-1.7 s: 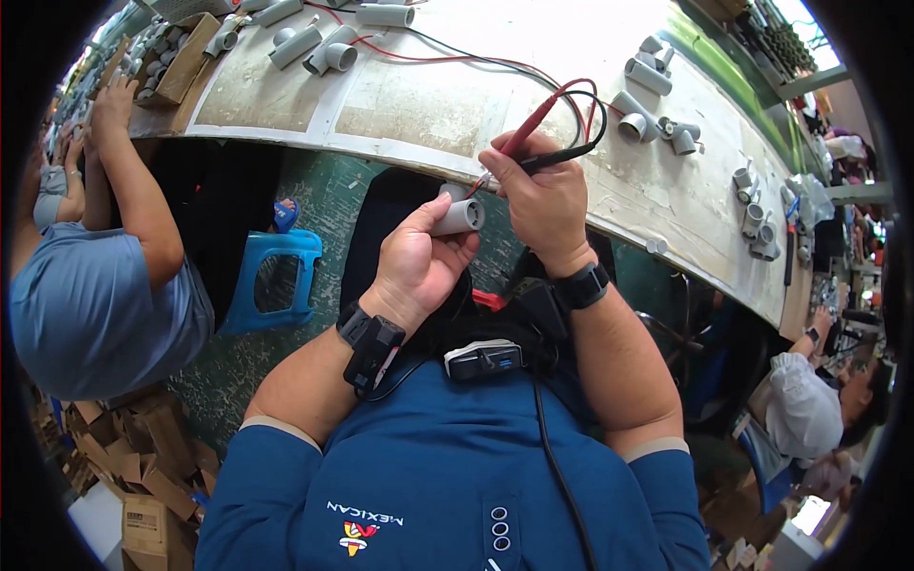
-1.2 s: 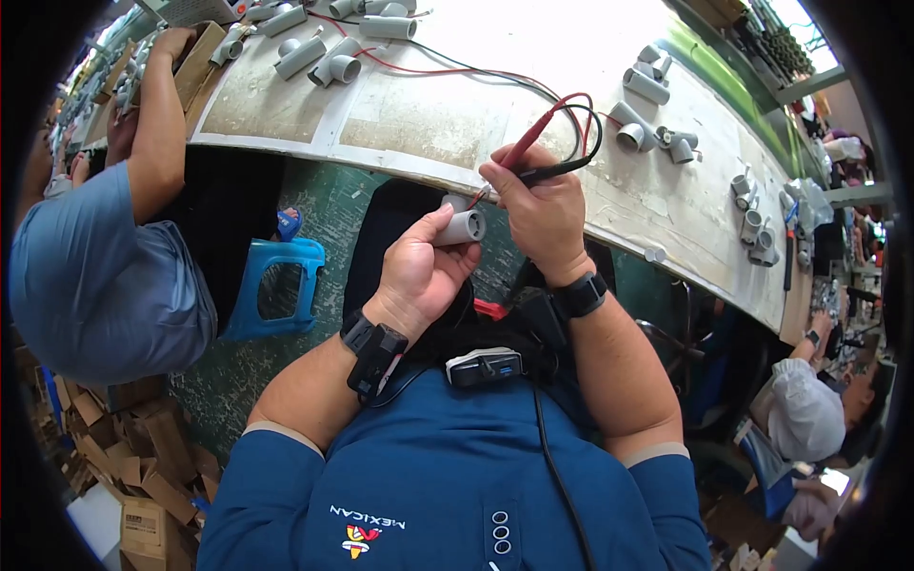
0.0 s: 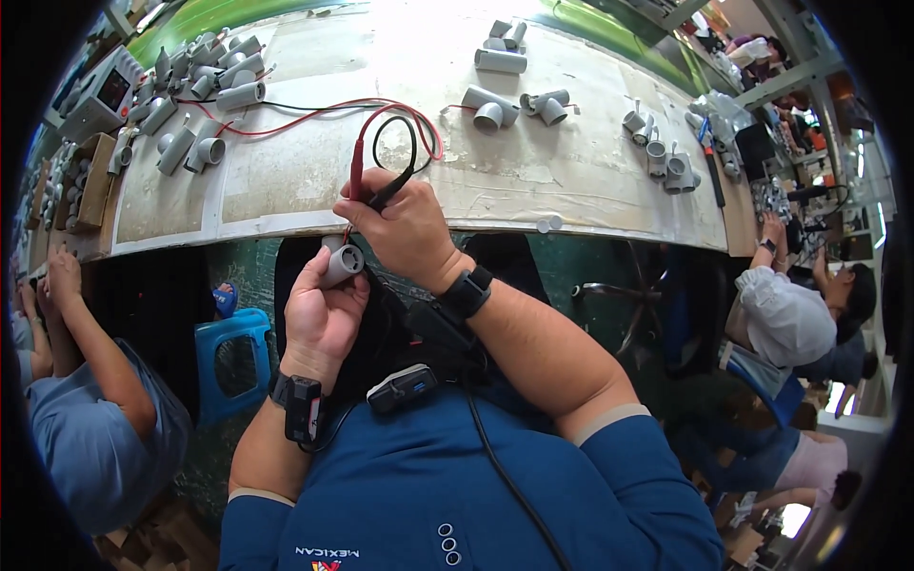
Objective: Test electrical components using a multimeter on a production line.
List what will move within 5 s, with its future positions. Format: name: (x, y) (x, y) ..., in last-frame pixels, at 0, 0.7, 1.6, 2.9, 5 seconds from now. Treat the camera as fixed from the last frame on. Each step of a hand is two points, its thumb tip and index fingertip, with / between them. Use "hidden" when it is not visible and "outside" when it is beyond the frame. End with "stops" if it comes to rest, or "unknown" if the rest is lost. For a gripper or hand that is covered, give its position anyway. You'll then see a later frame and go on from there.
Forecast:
red and black test probes: (367, 186) (515, 172) (543, 176) (371, 167) (380, 175)
gray tubular component with wires: (341, 261) (249, 163) (244, 138) stops
gray tubular component with wires: (488, 108) (488, 108) hidden (348, 272) (351, 266)
left hand: (320, 249)/(333, 244) (254, 150)/(254, 141) (495, 102)/(477, 87) (357, 283)/(360, 237) (364, 282)/(367, 234)
right hand: (337, 207)/(347, 200) (475, 185)/(478, 179) (510, 186)/(515, 178) (336, 193)/(345, 192) (347, 200)/(351, 189)

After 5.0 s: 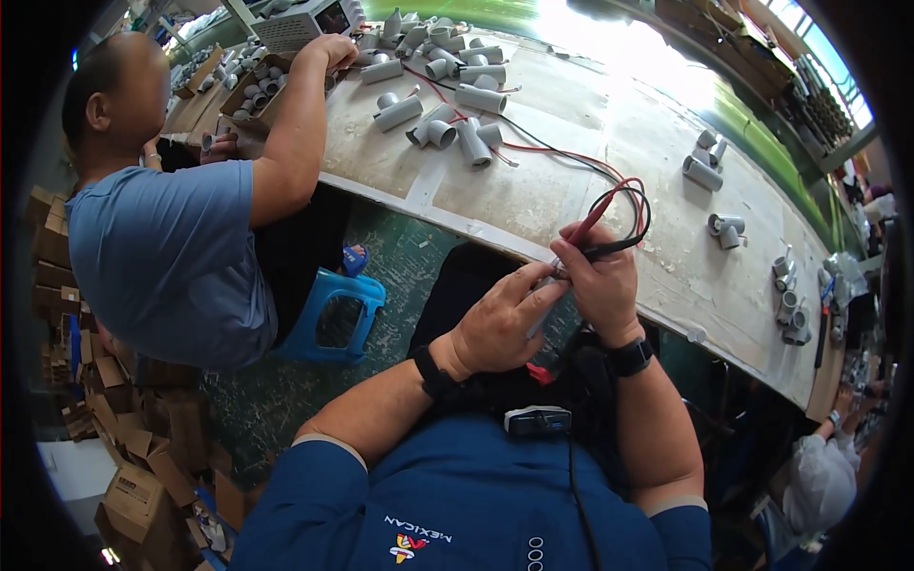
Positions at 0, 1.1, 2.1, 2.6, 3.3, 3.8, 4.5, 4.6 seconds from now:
red and black test probes: (593, 237) (590, 236) (666, 263) (651, 261) (682, 252) (683, 262) stops
gray tubular component with wires: (543, 303) (541, 304) (401, 132) hidden hidden (392, 145) stops
gray tubular component with wires: (725, 228) (725, 228) (725, 228) (725, 228) (710, 149) (543, 210) (534, 263) (531, 275)
left hand: (536, 318)/(566, 282) (535, 318)/(566, 281) (401, 131)/(387, 100) (737, 221)/(749, 206) (709, 153)/(696, 147) (547, 175)/(552, 189) (535, 219)/(537, 215) (536, 237)/(537, 234)
right hand: (557, 244)/(562, 236) (556, 244)/(561, 237) (643, 262)/(651, 259) (637, 267)/(648, 263) (655, 255)/(656, 249) stops

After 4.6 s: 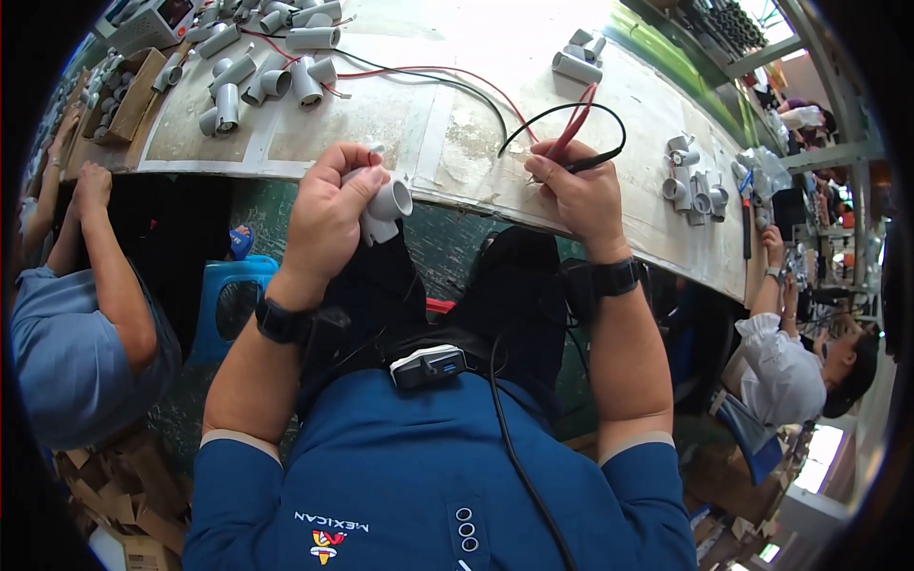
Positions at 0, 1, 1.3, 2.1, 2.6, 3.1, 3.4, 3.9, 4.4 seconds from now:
red and black test probes: (568, 154) (566, 156) (571, 160) (560, 159) (473, 152) (463, 162) (462, 159) (459, 157) hidden
gray tubular component with wires: (383, 204) (416, 236) (416, 231) (414, 243) (413, 250) (415, 239) stops
left hand: (377, 161)/(380, 159) (415, 205)/(410, 202) (417, 204)/(413, 200) (415, 204)/(411, 203) (404, 203)/(403, 214) (396, 189)/(411, 195) stops
right hand: (531, 161)/(532, 156) (530, 161)/(530, 154) (532, 161)/(531, 155) (518, 156)/(515, 154) (431, 161)/(428, 157) (414, 168)/(414, 161) stops

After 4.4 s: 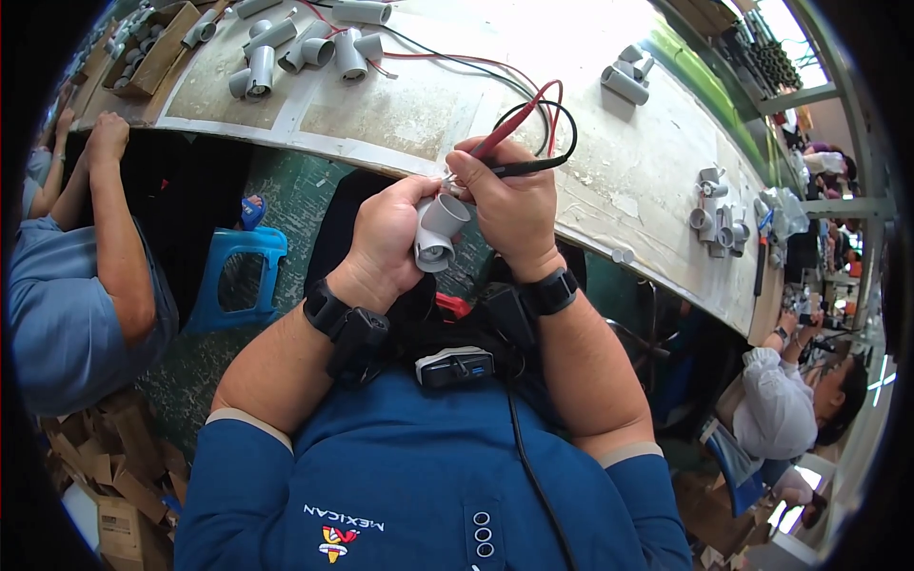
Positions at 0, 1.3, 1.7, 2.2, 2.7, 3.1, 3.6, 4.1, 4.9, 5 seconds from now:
red and black test probes: hidden (580, 171) (600, 184) (611, 193) (600, 176) (542, 160) (533, 154) stops
gray tubular component with wires: (438, 231) (308, 21) hidden hidden hidden hidden hidden hidden hidden hidden
gray tubular component with wires: (624, 86) (624, 86) (624, 86) (568, 117) (468, 181) (435, 229) (463, 215) (473, 216) (473, 204) (473, 202)
left hand: (429, 175)/(447, 188) (315, 22)/(323, 43) outside (600, 74)/(597, 57) (458, 157)/(486, 159) (443, 234)/(450, 202) (440, 230)/(458, 204) (444, 232)/(468, 199) (470, 223)/(474, 209) (472, 221)/(473, 209)

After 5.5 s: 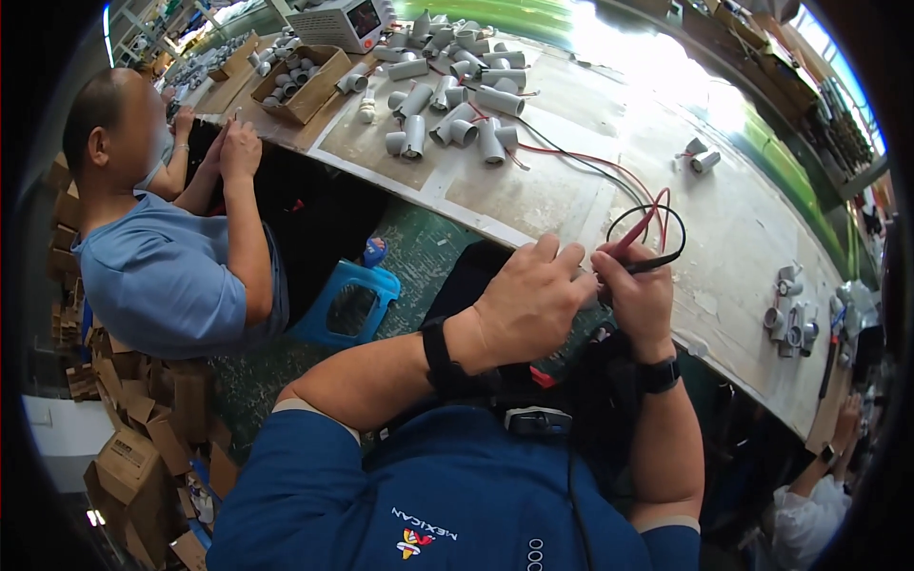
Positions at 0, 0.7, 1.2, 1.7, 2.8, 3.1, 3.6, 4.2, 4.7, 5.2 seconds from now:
red and black test probes: (633, 256) (636, 258) (691, 277) (686, 300) (652, 254) (629, 237) (624, 241) stops
gray tubular component with wires: (583, 283) (581, 280) (532, 149) hidden hidden hidden hidden hidden hidden hidden
gray tubular component with wires: (703, 157) (703, 157) (703, 157) (703, 157) (559, 230) (562, 239) (562, 235) (563, 237) (564, 238) hidden
left hand: (569, 303)/(581, 290) (568, 297)/(582, 279) (509, 173)/(522, 149) (667, 128)/(668, 106) (569, 235)/(568, 194) (571, 254)/(575, 211) stops
right hand: (600, 255)/(600, 257) (600, 257)/(601, 259) (655, 264)/(651, 262) (657, 290)/(656, 284) (621, 243)/(616, 241) (597, 232)/(595, 233) stops

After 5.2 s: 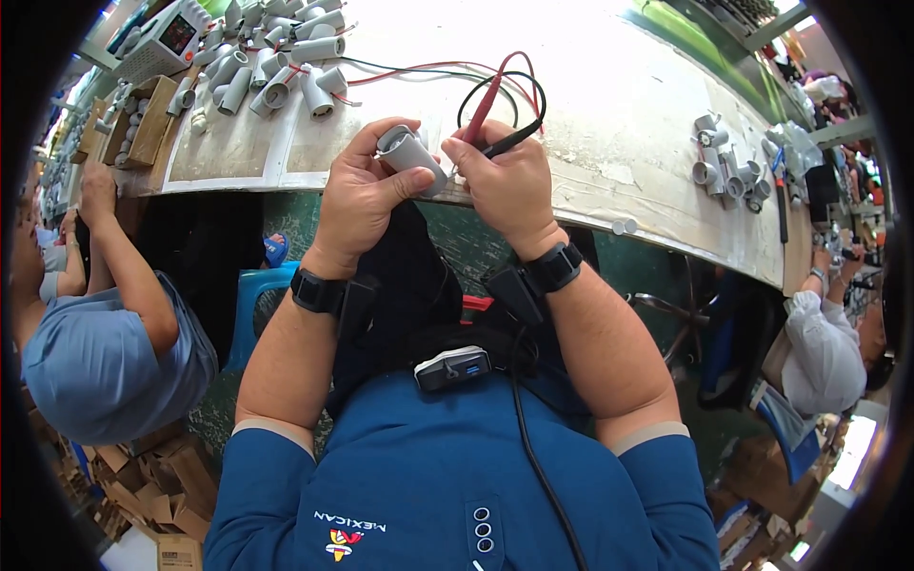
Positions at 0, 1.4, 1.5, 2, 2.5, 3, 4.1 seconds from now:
red and black test probes: (484, 136) (583, 157) (591, 153) (594, 147) hidden hidden (489, 130)
gray tubular component with wires: hidden (264, 108) (225, 120) hidden hidden hidden hidden
bunch of gray tubular components: (728, 166) (728, 166) (728, 166) (728, 166) (726, 167) (723, 169) (584, 98)
right hand: (450, 143)/(454, 144) (544, 144)/(537, 146) (561, 141)/(553, 142) (567, 152)/(567, 149) (555, 167)/(558, 146) (561, 161)/(558, 147) (491, 162)/(493, 158)

